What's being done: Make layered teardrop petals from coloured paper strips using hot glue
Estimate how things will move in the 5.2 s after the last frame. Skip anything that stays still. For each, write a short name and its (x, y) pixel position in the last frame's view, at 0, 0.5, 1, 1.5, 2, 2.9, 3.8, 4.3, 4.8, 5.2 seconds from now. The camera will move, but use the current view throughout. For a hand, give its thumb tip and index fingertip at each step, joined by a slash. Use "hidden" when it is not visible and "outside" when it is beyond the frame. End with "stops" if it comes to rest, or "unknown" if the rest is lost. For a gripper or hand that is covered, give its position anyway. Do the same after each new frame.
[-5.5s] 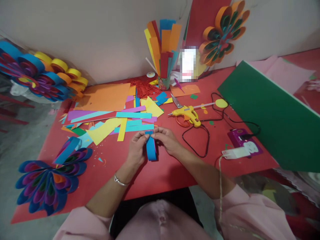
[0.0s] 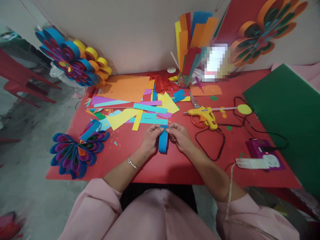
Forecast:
blue layered paper petal: (163, 141) (163, 141) (163, 141) (162, 141) (163, 141) (161, 139) (162, 131) (161, 131) (162, 134) (165, 138)
right hand: (164, 129)/(170, 131) (164, 129)/(170, 131) (164, 128)/(169, 131) (163, 129)/(167, 130) (163, 128)/(168, 131) (176, 122)/(178, 133) (167, 128)/(169, 131) (163, 133)/(164, 135) (164, 133)/(164, 136) (168, 134)/(170, 138)

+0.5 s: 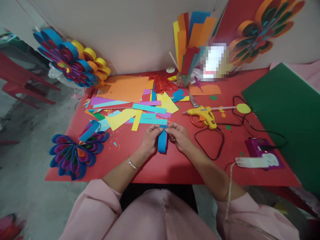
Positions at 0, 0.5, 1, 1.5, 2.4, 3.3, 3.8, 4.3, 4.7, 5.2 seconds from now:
blue layered paper petal: (162, 141) (162, 141) (161, 141) (162, 141) (161, 139) (161, 131) (160, 131) (161, 134) (164, 138) (163, 137)
right hand: (163, 129)/(169, 131) (163, 128)/(169, 131) (162, 129)/(167, 130) (162, 128)/(168, 131) (175, 121)/(177, 133) (166, 128)/(168, 131) (163, 133)/(163, 135) (163, 133)/(164, 136) (167, 134)/(170, 138) (167, 134)/(167, 138)

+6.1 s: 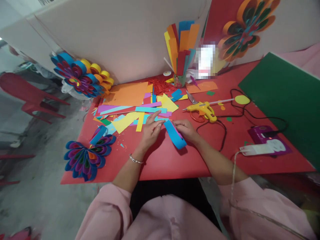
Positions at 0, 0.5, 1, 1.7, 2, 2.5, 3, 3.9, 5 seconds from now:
blue layered paper petal: (174, 135) (176, 136) (175, 139) (174, 141) (171, 138) (166, 127) (166, 128) (163, 128) (163, 127)
yellow hot glue gun: (202, 109) (202, 109) (202, 109) (202, 109) (202, 109) (202, 109) (200, 109) (183, 105) (183, 105)
left hand: (161, 123)/(166, 122) (161, 125)/(167, 122) (162, 129)/(169, 123) (162, 128)/(171, 127) (158, 122)/(167, 119) (172, 132)/(169, 126) (170, 129)/(168, 124) stops
right hand: (176, 130)/(178, 132) (176, 131)/(179, 133) (176, 133)/(180, 134) (174, 135)/(178, 136) (172, 133)/(174, 136) (171, 124)/(169, 127) (195, 113)/(208, 109) (183, 115)/(189, 105) (182, 115)/(188, 107)

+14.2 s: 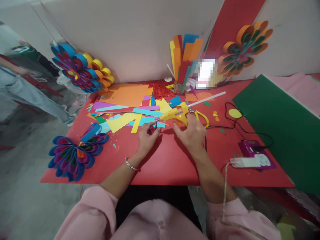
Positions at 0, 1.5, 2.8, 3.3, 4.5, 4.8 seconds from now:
yellow hot glue gun: (177, 113) (176, 113) (175, 114) (176, 114) (196, 113) (195, 117)
right hand: (176, 121)/(184, 114) (173, 123)/(180, 116) (171, 123)/(177, 118) (172, 123)/(179, 116) (193, 119)/(199, 118) (194, 121)/(201, 118)

